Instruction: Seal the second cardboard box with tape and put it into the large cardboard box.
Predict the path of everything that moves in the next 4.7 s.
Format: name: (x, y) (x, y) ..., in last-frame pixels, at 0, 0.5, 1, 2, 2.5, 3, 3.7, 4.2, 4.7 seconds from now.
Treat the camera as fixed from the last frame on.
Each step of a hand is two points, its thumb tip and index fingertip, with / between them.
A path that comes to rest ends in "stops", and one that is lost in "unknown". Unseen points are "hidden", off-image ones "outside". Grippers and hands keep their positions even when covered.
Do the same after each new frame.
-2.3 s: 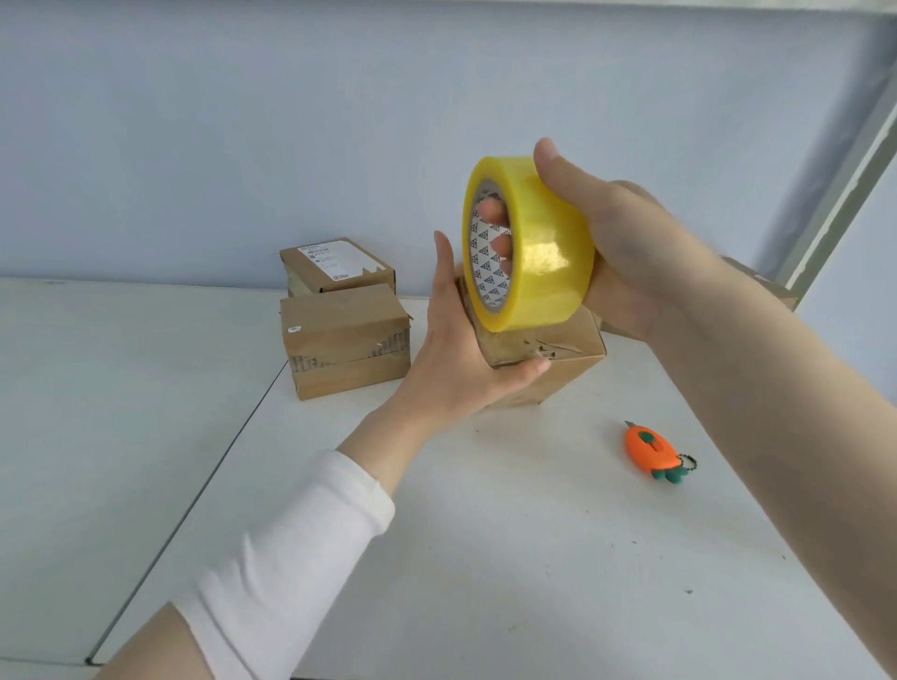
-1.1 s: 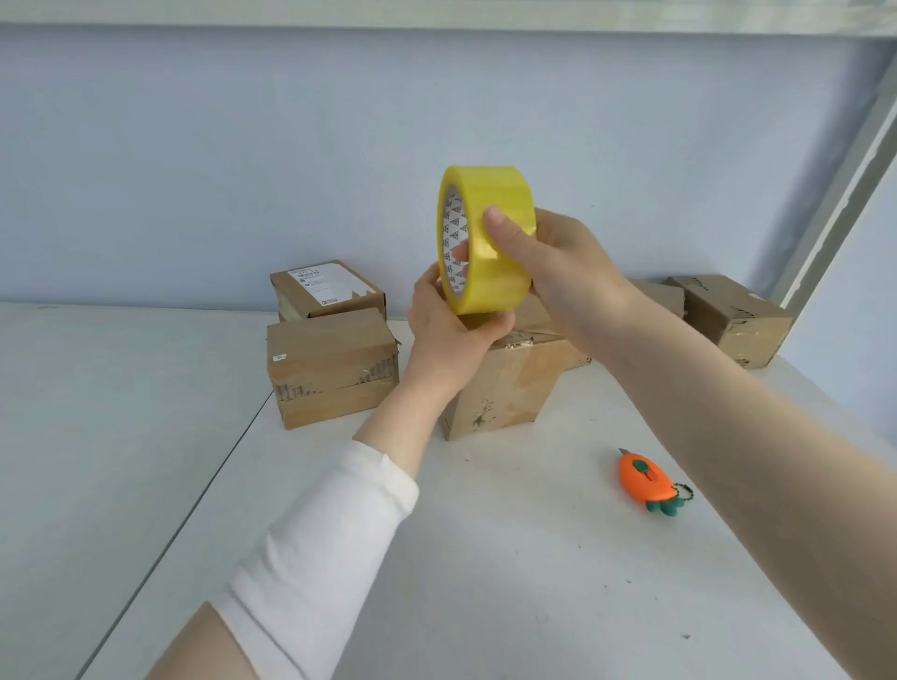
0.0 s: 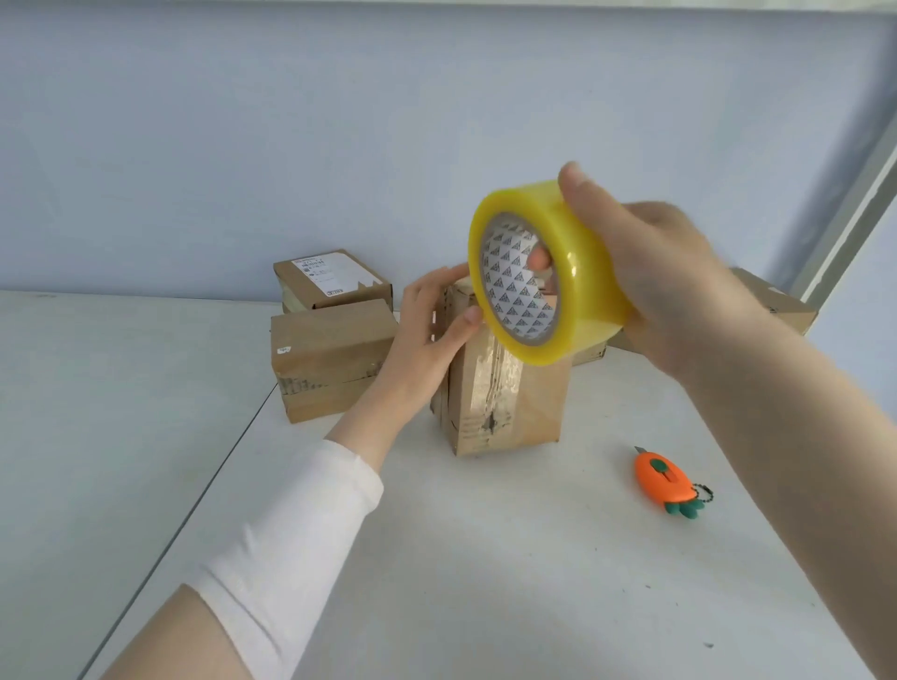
yellow tape roll: (547, 272) (475, 237) (514, 250) (497, 306) (549, 390) (550, 475) (562, 519) (546, 504) (549, 503)
orange carrot-shaped cutter: (666, 481) (666, 481) (666, 481) (666, 481) (666, 481) (666, 481) (666, 481) (666, 481) (598, 385)
small cardboard box with white stickers: (505, 379) (498, 372) (531, 390) (512, 399) (485, 386) (508, 381) (511, 374) stops
left hand: (487, 303)/(476, 268) (433, 279)/(452, 271) (455, 294)/(480, 278) (436, 320)/(461, 331) (436, 319)/(451, 328) (541, 369)/(537, 321) (474, 336)/(457, 323) (503, 410)/(509, 428) (511, 407)/(513, 419)
right hand: (554, 166)/(532, 258) (487, 209)/(468, 250) (547, 165)/(525, 238) (509, 277)/(491, 310) (560, 335)/(537, 374) (556, 432)/(529, 460) (545, 445)/(523, 480) (652, 450)/(672, 444) (566, 396)/(558, 370)

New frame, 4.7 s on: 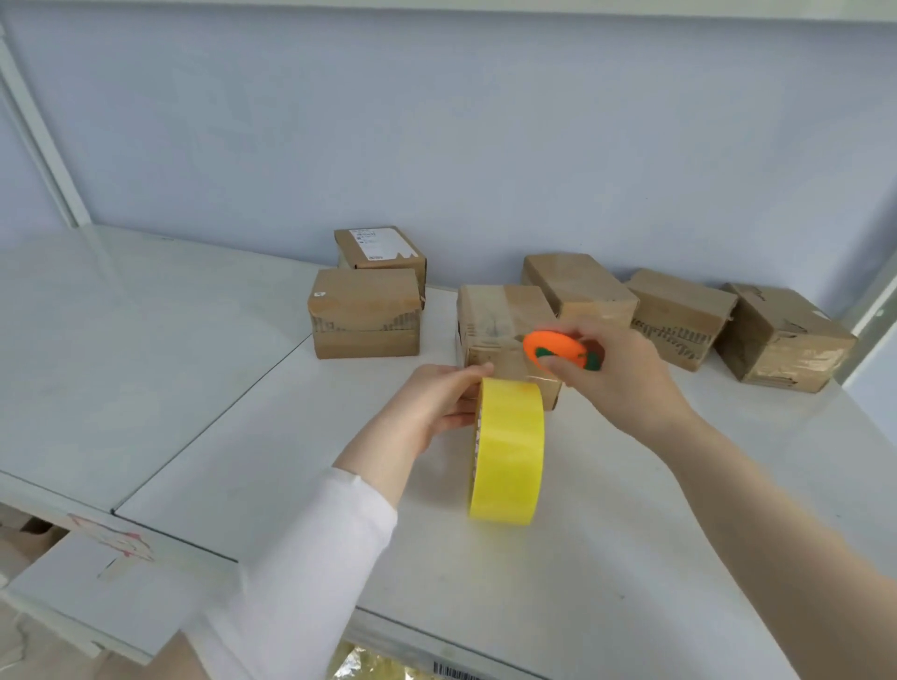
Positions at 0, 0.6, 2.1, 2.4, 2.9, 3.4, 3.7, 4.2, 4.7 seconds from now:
yellow tape roll: (507, 450) (510, 450) (395, 429) (299, 400) (285, 374) (296, 367) stops
orange carrot-shaped cutter: (561, 349) (516, 349) (446, 314) (350, 294) (337, 309) (332, 316) stops
small cardboard box with white stickers: (506, 336) (506, 336) (506, 336) (506, 336) (506, 336) (498, 349) (508, 366) (523, 420) (520, 429)
left hand: (496, 368)/(496, 380) (494, 369)/(492, 377) (398, 327)/(400, 336) (317, 307)/(316, 316) (331, 303)/(301, 243) (499, 345)/(491, 299) (476, 375)/(496, 339) (499, 348)/(515, 327) (520, 335)/(516, 336)
right hand: (537, 358)/(532, 334) (496, 360)/(485, 336) (432, 279)/(426, 295) (318, 296)/(323, 281) (327, 282)/(333, 304) (491, 345)/(495, 312) (501, 368)/(501, 324) (544, 372)/(543, 355) (528, 344)/(529, 323)

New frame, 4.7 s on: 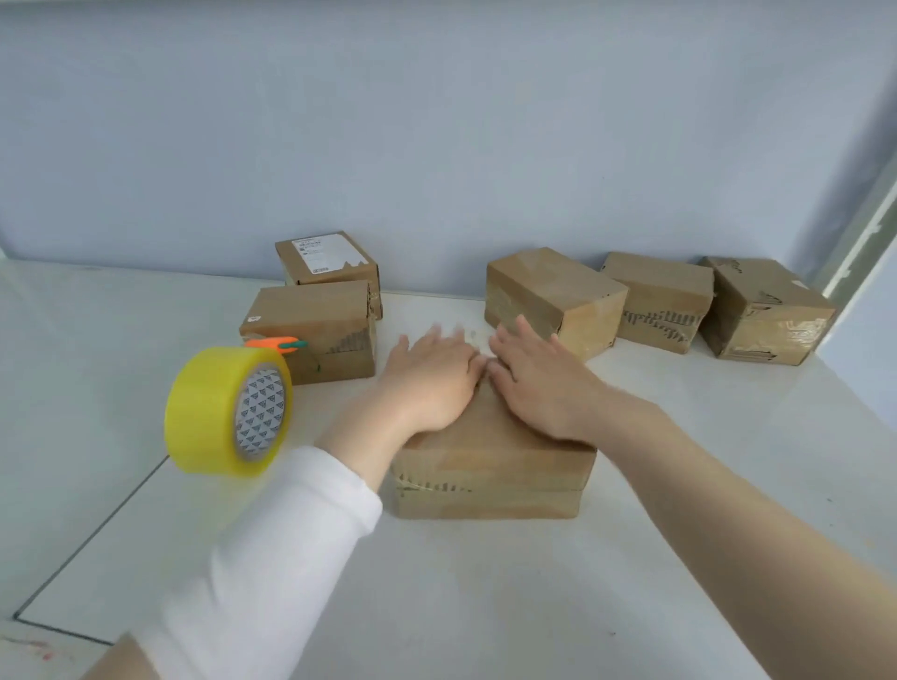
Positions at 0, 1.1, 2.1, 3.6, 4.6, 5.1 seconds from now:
small cardboard box with white stickers: (491, 446) (510, 430) (503, 438) (515, 456) (515, 456) (598, 551)
left hand: (479, 345)/(478, 343) (491, 380)/(491, 371) (465, 363)/(489, 388) (487, 355)/(507, 344) (448, 357)/(445, 297) (549, 536)/(548, 365)
right hand: (489, 355)/(489, 329) (556, 396)/(563, 395) (565, 370)/(542, 388) (581, 375)/(549, 336) (514, 425)/(524, 323) (636, 558)/(677, 431)

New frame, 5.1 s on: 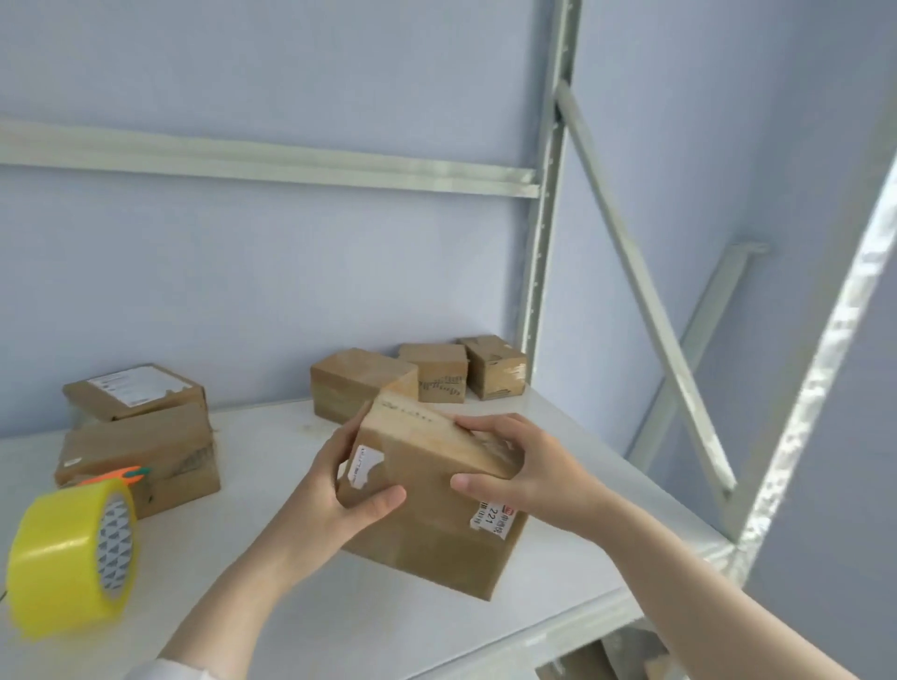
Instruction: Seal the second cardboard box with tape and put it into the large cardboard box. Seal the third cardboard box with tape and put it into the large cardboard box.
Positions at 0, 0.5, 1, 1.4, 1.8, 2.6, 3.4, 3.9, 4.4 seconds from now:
small cardboard box with white stickers: (432, 494) outside hidden hidden outside outside outside outside outside
left hand: (405, 491)/(381, 410) (805, 662)/(750, 517) outside unknown
right hand: (448, 483)/(451, 421) outside unknown

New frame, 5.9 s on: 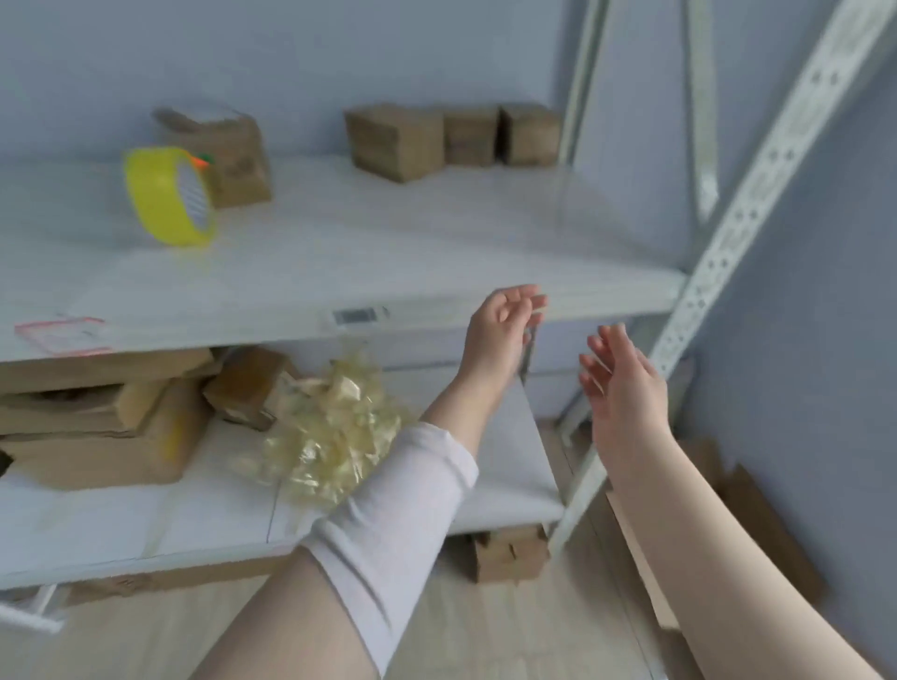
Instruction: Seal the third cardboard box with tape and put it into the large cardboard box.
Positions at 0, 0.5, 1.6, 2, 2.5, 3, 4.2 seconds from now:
small cardboard box with a torn hole: (395, 142) (395, 142) (397, 136) (377, 107) (354, 108) (357, 120) (359, 182)
left hand: (523, 305)/(535, 297) (320, 172)/(322, 163) (394, 115)/(364, 131) (372, 75)/(381, 129) (333, 85)/(348, 107) (359, 90)/(316, 87) (342, 147)/(343, 136)
right hand: (610, 325)/(596, 332) (412, 162)/(413, 179) (390, 144)/(443, 92) (377, 144)/(355, 85) (389, 74)/(418, 66) (342, 148)/(380, 72) (383, 118)/(378, 141)

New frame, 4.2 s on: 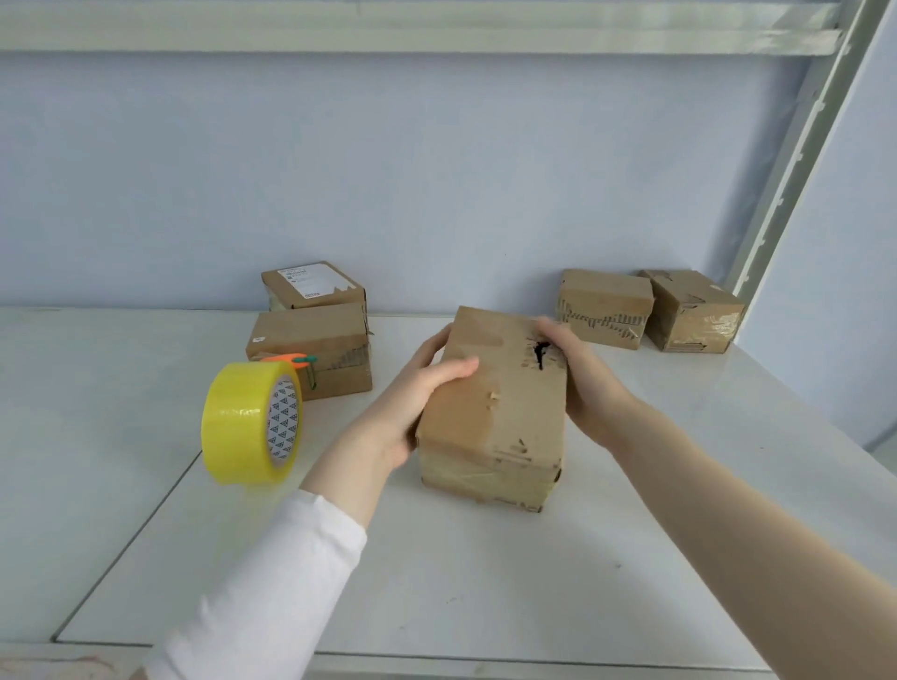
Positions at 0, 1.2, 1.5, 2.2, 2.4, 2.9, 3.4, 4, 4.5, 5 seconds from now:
yellow tape roll: (252, 422) (252, 422) (285, 467) (409, 365) (434, 361) (472, 332) (526, 319) (548, 328) (549, 311) (547, 340)
orange carrot-shaped cutter: (287, 362) (245, 373) (243, 366) (497, 257) (594, 379) (582, 424) stops
left hand: (479, 364)/(472, 333) (218, 420)/(207, 374) (226, 385)/(217, 396) (358, 257)/(340, 284) (409, 242)/(400, 262) (453, 224)/(454, 240) (492, 226)/(488, 237) (502, 223)/(496, 231) (475, 239)/(475, 256) (477, 323)/(475, 330)
right hand: (531, 319)/(512, 333) (225, 364)/(219, 380) (216, 370)/(231, 364) (490, 238)/(484, 244) (591, 364)/(596, 361) (511, 426)/(514, 376) (525, 323)/(517, 326) (552, 298)/(531, 315) (545, 247)/(521, 274) (509, 237)/(497, 290)

